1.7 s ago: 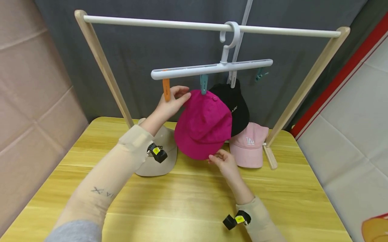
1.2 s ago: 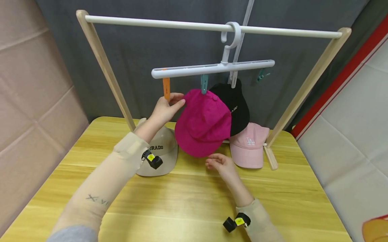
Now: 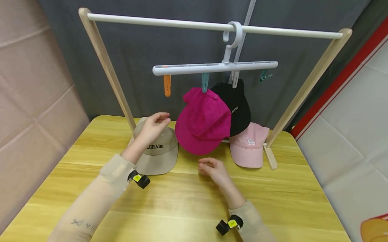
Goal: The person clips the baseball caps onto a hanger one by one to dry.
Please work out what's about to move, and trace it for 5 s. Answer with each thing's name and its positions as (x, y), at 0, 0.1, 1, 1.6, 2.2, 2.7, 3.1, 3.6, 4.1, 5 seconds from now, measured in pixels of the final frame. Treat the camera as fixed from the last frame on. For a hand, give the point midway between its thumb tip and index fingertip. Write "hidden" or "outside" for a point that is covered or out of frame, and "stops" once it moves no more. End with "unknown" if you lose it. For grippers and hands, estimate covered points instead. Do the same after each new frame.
left hand: (169, 117) (167, 118) (147, 129) (137, 136) (134, 144) (132, 148) (132, 150) (133, 150) (133, 151) (132, 155)
right hand: (199, 164) (198, 165) (188, 161) (182, 160) (179, 159) (177, 158) stops

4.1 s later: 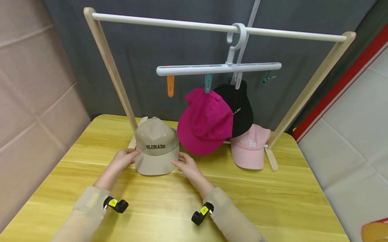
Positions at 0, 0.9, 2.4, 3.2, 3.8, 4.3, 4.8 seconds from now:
beige Colorado baseball cap: (157, 147) (157, 149) (153, 152) (151, 155) (148, 155) (149, 154) (151, 150)
left hand: (135, 150) (134, 155) (135, 163) (131, 166) (129, 165) (130, 162) (130, 157)

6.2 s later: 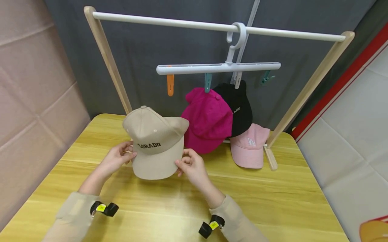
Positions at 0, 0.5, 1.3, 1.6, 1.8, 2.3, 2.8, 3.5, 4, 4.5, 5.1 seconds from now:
beige Colorado baseball cap: (155, 143) (158, 141) (163, 139) (166, 137) (168, 137) (170, 135) (172, 135) stops
left hand: (135, 148) (136, 145) (142, 144) (146, 144) (148, 143) (151, 142) (150, 140) (141, 124) (143, 118) (147, 111) (153, 102)
right hand: (175, 159) (177, 159) (182, 156) (184, 155) (186, 154) (188, 153) stops

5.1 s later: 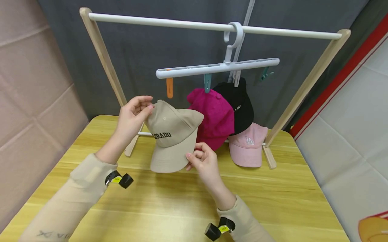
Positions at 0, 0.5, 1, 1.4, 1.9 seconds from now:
left hand: (151, 102) (156, 93) (163, 90) (168, 85) (171, 82)

